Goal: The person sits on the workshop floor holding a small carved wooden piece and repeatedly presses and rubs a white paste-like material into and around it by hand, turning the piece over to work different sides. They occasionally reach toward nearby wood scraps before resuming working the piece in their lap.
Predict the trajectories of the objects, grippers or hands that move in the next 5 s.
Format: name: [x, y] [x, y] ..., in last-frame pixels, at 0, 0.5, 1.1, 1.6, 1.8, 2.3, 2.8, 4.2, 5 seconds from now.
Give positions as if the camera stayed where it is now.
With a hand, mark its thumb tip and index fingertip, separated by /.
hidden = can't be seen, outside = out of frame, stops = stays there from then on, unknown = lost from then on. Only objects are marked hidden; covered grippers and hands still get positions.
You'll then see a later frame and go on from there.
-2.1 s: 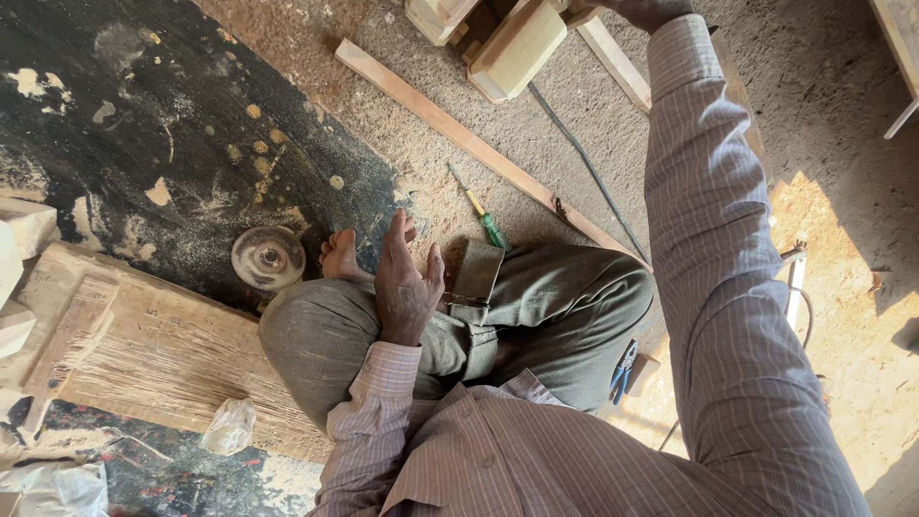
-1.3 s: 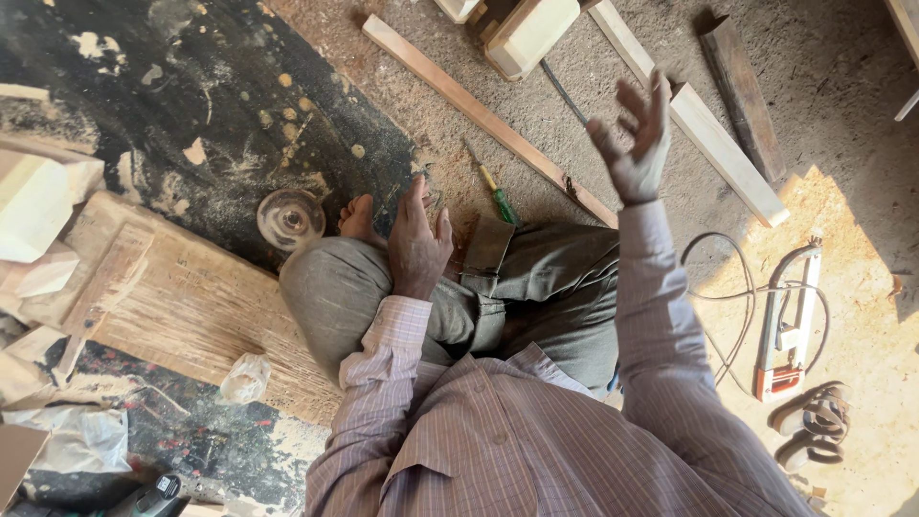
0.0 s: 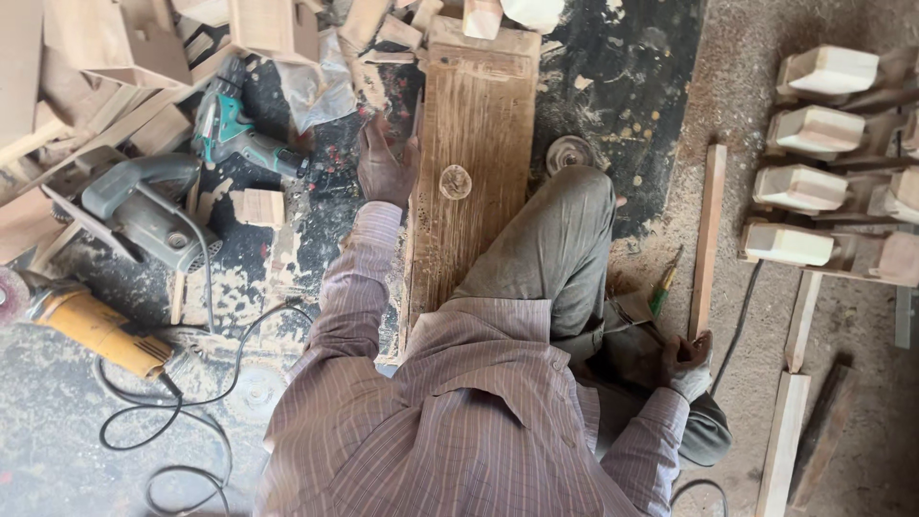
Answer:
wooden bracket assembly with long base and block top: hidden hidden hidden hidden outside [490, 95] [638, 208] [698, 211] [698, 224]
boxy wooden bracket assembly: [273, 29] [264, 16] [300, 73] [313, 93] stops
left hand: [412, 138]/[379, 105] [316, 25]/outside [328, 63]/[241, 39] unknown
right hand: [675, 325]/[716, 318] [677, 326]/[718, 320] [676, 328]/[713, 319] [677, 329]/[712, 320] [689, 330]/[726, 329] [643, 256]/[700, 217] [621, 290]/[656, 253] [597, 306]/[647, 314] [613, 304]/[659, 302]

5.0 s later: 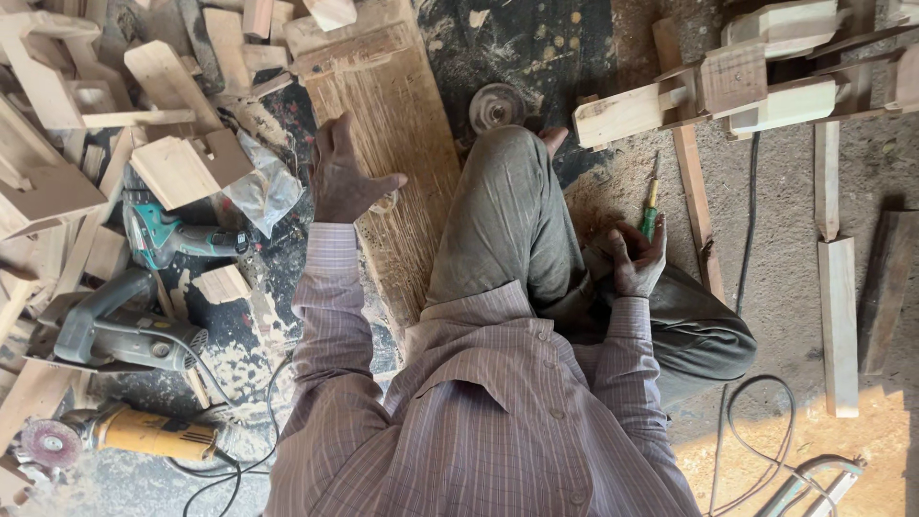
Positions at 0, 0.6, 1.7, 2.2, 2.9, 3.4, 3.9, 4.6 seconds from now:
small clear plastic glue cup: [382, 200] [415, 177] [632, 325] [712, 385] [700, 381] [694, 380] [680, 357] [663, 354]
left hand: [401, 179]/[349, 114] [428, 182]/[394, 149] [615, 323]/[646, 289] [673, 369]/[733, 348] [666, 369]/[724, 345] [660, 371]/[712, 342] [655, 354]/[689, 319] [631, 359]/[671, 311]
right hand: [612, 231]/[664, 210] [627, 247]/[670, 222] [678, 393]/[704, 318] [728, 459]/[739, 403] [700, 440]/[716, 410] [681, 406]/[706, 393] [704, 414]/[713, 369] [673, 391]/[732, 316]

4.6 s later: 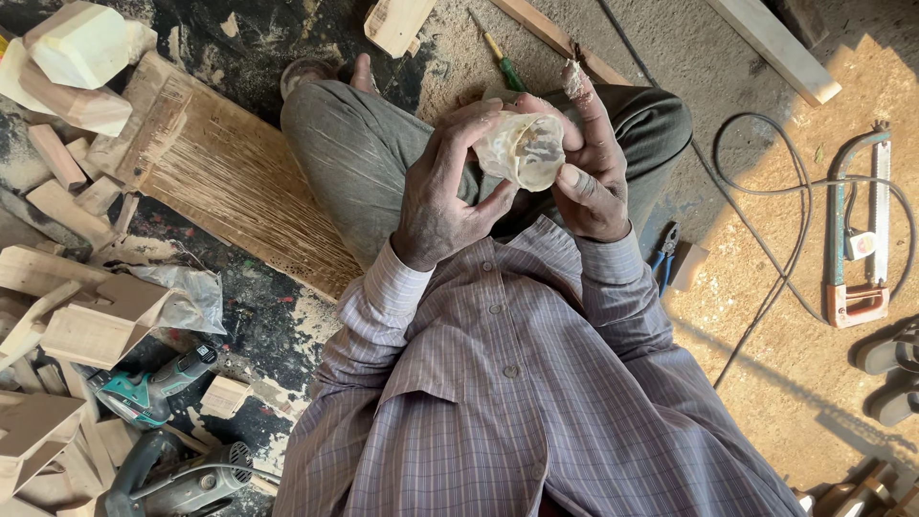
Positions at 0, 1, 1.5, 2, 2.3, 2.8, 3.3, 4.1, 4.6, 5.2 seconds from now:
small clear plastic glue cup: [523, 149] [542, 171] [539, 164] [536, 158] [533, 151] [532, 149] [530, 143] [527, 142] [522, 138] [520, 137]
left hand: [520, 180]/[493, 106] [551, 187]/[541, 174] [556, 167]/[540, 157] [548, 169]/[541, 152] [544, 154]/[530, 151] [534, 163]/[537, 152] [540, 156]/[537, 153] [538, 142]/[530, 141] [533, 152]/[528, 148] [519, 155]/[508, 146]
right hand: [564, 175]/[574, 71] [532, 227]/[604, 78] [529, 210]/[603, 85] [527, 208]/[588, 77] [522, 193]/[588, 80] [522, 199]/[584, 75] [516, 189]/[587, 81] [520, 193]/[586, 84] [514, 175]/[588, 80] [530, 175]/[585, 80]

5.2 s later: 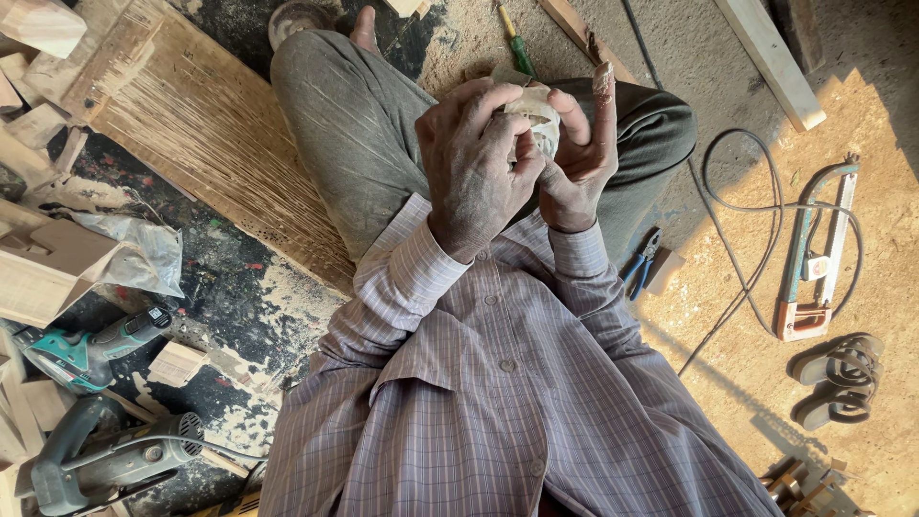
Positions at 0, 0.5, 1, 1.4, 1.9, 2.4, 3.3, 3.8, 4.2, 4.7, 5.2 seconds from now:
small clear plastic glue cup: [534, 124] [528, 138] [532, 133] [538, 135] [527, 141] [536, 127] [551, 146] [545, 125] [544, 138] [539, 150] [543, 152]
small white scrap of dried glue: hidden hidden hidden hidden [514, 115] [531, 161] [537, 160] [541, 159] [380, 118] [243, 168] [232, 149]
left hand: [531, 142]/[523, 131] [531, 163]/[526, 155] [541, 136]/[537, 111] [540, 131]/[533, 116] [504, 116]/[497, 101] [524, 162]/[526, 148] [540, 152]/[545, 138] [537, 163]/[535, 144] [362, 117]/[369, 95] [254, 184]/[247, 186] [473, 181]/[457, 150]
right hand: [540, 165]/[606, 73] [541, 172]/[589, 72] [541, 161]/[582, 70] [545, 160]/[576, 74] [547, 144]/[574, 80] [559, 140]/[591, 79] [582, 163]/[562, 76] [594, 130]/[564, 88] [600, 144]/[562, 87] [589, 170]/[556, 87] [580, 180]/[560, 84]

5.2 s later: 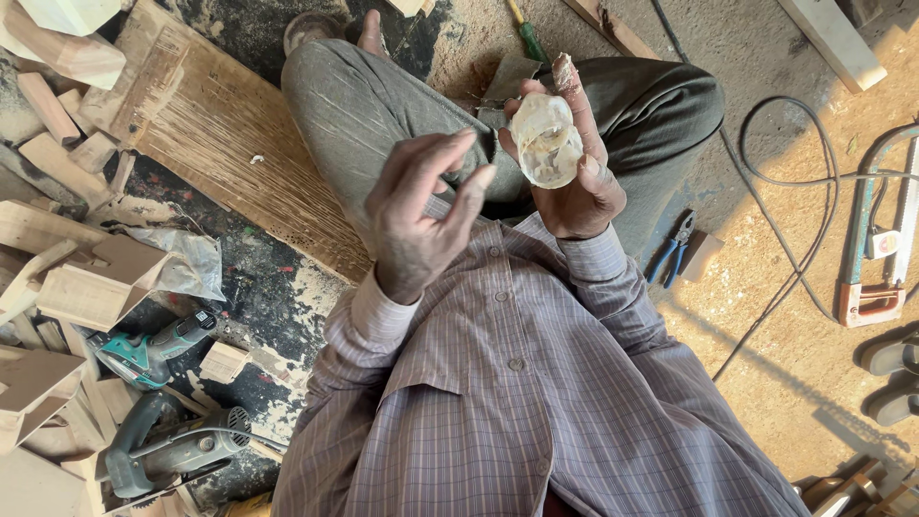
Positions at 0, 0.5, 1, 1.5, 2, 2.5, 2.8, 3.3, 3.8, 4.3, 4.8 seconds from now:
small clear plastic glue cup: [547, 141] [554, 154] [553, 126] [538, 105] [536, 101] [552, 94] [553, 89] [576, 83] [569, 85] [564, 105] [558, 113]
left hand: [475, 176]/[456, 146] [549, 145]/[542, 113] [547, 119]/[554, 85] [528, 94]/[537, 67] [531, 89]/[538, 63] [559, 74]/[556, 35] [555, 69]/[557, 46] [568, 89]/[562, 63] [574, 92]/[569, 75] [566, 122]/[562, 110] [551, 125]/[544, 116]
right hand: [585, 167]/[563, 68] [570, 181]/[543, 95] [566, 165]/[567, 80] [555, 144]/[551, 58] [559, 145]/[554, 56] [587, 121]/[564, 35] [582, 124]/[570, 38] [587, 123]/[603, 29] [548, 145]/[606, 41] [524, 140]/[567, 58] [545, 162]/[565, 61]

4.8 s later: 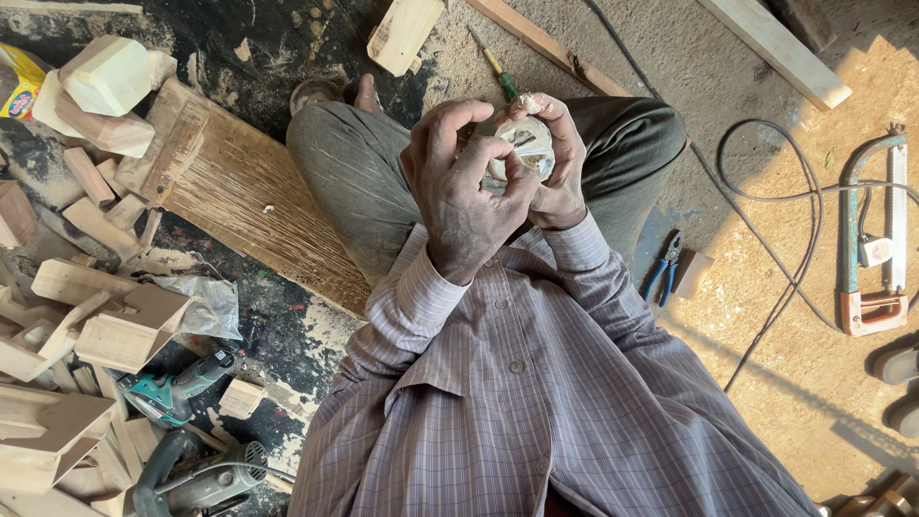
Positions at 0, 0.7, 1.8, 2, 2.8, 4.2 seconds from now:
small clear plastic glue cup: [523, 149] [525, 146] [518, 173] [522, 173] [519, 174] [530, 165]
left hand: [516, 160]/[507, 153] [541, 147]/[533, 135] [527, 189]/[526, 163] [545, 198]/[536, 171] [505, 165]/[501, 158] [538, 172]/[527, 150]
right hand: [515, 192]/[527, 104] [497, 174]/[522, 107] [483, 177]/[501, 141] [487, 177]/[499, 142] [479, 171]/[493, 144] [511, 151]/[524, 131]

